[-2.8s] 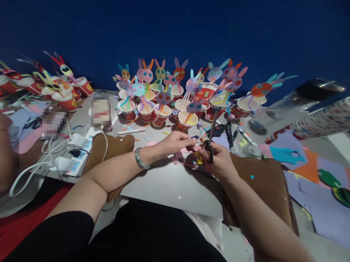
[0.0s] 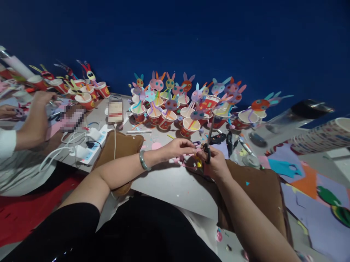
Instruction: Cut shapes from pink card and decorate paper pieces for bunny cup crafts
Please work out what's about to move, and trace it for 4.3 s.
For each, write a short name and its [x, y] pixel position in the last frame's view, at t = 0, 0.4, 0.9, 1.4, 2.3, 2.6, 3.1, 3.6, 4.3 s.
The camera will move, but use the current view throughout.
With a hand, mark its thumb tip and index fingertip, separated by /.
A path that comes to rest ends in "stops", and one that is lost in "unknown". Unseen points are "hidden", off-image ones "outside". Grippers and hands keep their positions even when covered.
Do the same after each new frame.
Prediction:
black-handled scissors: [208, 145] [205, 145] [205, 147] [202, 148] [194, 149] stops
small pink paper cutout: [197, 149] [195, 149] [193, 150] [193, 152] [191, 142] stops
left hand: [199, 151]/[195, 149] [197, 151]/[192, 152] [195, 150]/[191, 153] [197, 154]/[190, 155] [192, 140]/[187, 143] [192, 140]/[188, 143] [191, 140]/[188, 144] [191, 139]/[188, 143] [192, 137]/[188, 141]
right hand: [196, 151]/[199, 152] [192, 153]/[196, 154] [192, 153]/[196, 155] [190, 155]/[197, 157] [188, 159]/[188, 160] [187, 159]/[188, 161] stops

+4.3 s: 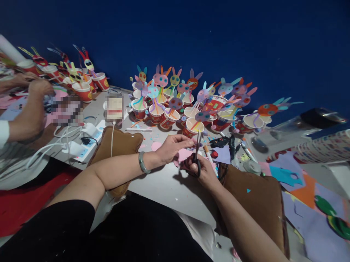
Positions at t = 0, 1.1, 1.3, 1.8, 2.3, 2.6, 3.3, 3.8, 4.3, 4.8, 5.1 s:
black-handled scissors: [196, 154] [198, 154] [202, 152] [200, 157] [199, 157] [199, 157] [199, 158] [200, 158] stops
left hand: [197, 140]/[192, 143] [195, 141]/[190, 144] [195, 144]/[190, 146] [194, 146]/[190, 146] [194, 146]/[190, 145] [195, 146]/[190, 146] [194, 146]/[190, 146] [194, 147]/[191, 146] stops
right hand: [189, 163]/[191, 166] [187, 160]/[194, 165] [193, 161]/[199, 164] [193, 166]/[202, 167] [194, 166]/[198, 168] [194, 166]/[199, 168] [193, 167]/[201, 169] [194, 166]/[203, 169] [196, 167]/[206, 170] [197, 167]/[205, 171] [198, 167]/[203, 171]

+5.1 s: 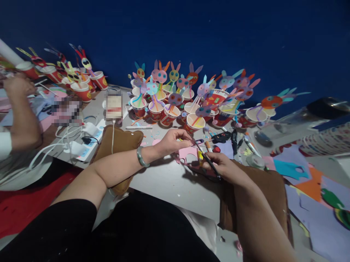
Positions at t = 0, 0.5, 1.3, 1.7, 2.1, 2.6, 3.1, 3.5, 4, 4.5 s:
black-handled scissors: [204, 155] [204, 154] [204, 154] [204, 154] [208, 153] [231, 140] [207, 147] [208, 150] [206, 150] [203, 148]
left hand: [193, 144]/[190, 143] [192, 143]/[189, 143] [192, 143]/[188, 142] [191, 143]/[188, 142] [193, 143]/[189, 142] [194, 141]/[188, 142] [196, 149]/[191, 150] [195, 142]/[191, 150] [196, 148]/[193, 147] [151, 167]/[149, 166]
right hand: [199, 163]/[205, 167] [200, 163]/[206, 167] [201, 164]/[211, 167] [201, 167]/[210, 169] [205, 162]/[214, 167] [214, 148]/[213, 156] [194, 152]/[197, 154] [192, 154]/[196, 156] [193, 156]/[199, 157] [196, 152]/[202, 158]

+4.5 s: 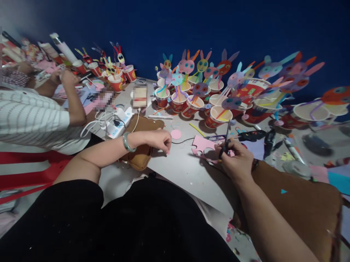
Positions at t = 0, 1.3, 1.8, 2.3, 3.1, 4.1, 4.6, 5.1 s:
black-handled scissors: [226, 142] [219, 144] [216, 143] [215, 143] [213, 143] [212, 145] [211, 146] [209, 146]
brown cushion: [143, 135] [143, 135] [137, 136] [133, 132] [135, 132] [146, 135] stops
left hand: [168, 153]/[166, 152] [152, 145]/[155, 137] [136, 133]/[140, 121] [128, 124]/[129, 113] [133, 123]/[135, 113] [163, 153]/[158, 145] [159, 150]/[157, 144] [163, 148]/[176, 139]
right hand: [217, 146]/[223, 152] [214, 148]/[221, 152] [213, 149]/[220, 152] [211, 148]/[218, 152] [211, 149]/[218, 153] [211, 150]/[217, 153] [210, 151]/[217, 154] [208, 151]/[215, 154]

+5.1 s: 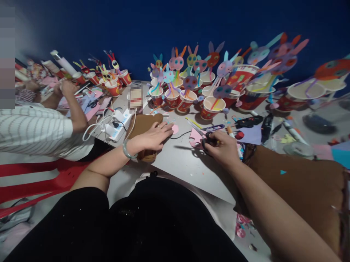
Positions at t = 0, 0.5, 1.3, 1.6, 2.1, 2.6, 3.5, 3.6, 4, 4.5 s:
black-handled scissors: [204, 136] [203, 138] [199, 138] [202, 139] [204, 140] [203, 135] [241, 114] [255, 116] [264, 117] hidden
left hand: [161, 143]/[173, 133] [157, 142]/[162, 135] [149, 144]/[152, 149] [158, 142]/[164, 147] [164, 140]/[167, 131] [181, 123]/[178, 127] [204, 134]/[202, 137] [204, 133]/[203, 136] [204, 134]/[203, 137] [206, 136]/[207, 136]
right hand: [204, 141]/[210, 143] [203, 142]/[208, 143] [202, 142]/[206, 143] [202, 142]/[206, 143] [201, 143]/[205, 143] [203, 141]/[210, 143] [238, 128]/[247, 126] [247, 127]/[260, 124] [258, 130]/[272, 127] unknown

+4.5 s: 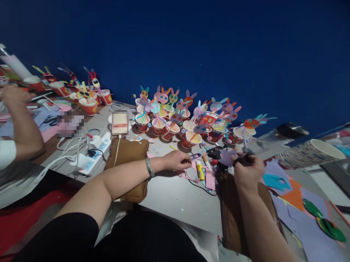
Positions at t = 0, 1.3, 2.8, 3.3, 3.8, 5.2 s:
black-handled scissors: hidden [213, 158] [251, 190] [242, 188] stops
pink card with cutouts: [191, 171] [191, 171] [191, 171] [182, 166] hidden [244, 171]
lavender paper piece: hidden [193, 166] [178, 187] [178, 186] [178, 177] [182, 171]
left hand: [191, 166]/[190, 166] [197, 161]/[189, 162] [167, 217]/[173, 194] [168, 214]/[170, 204] [174, 204]/[170, 193] [179, 182]/[177, 183]

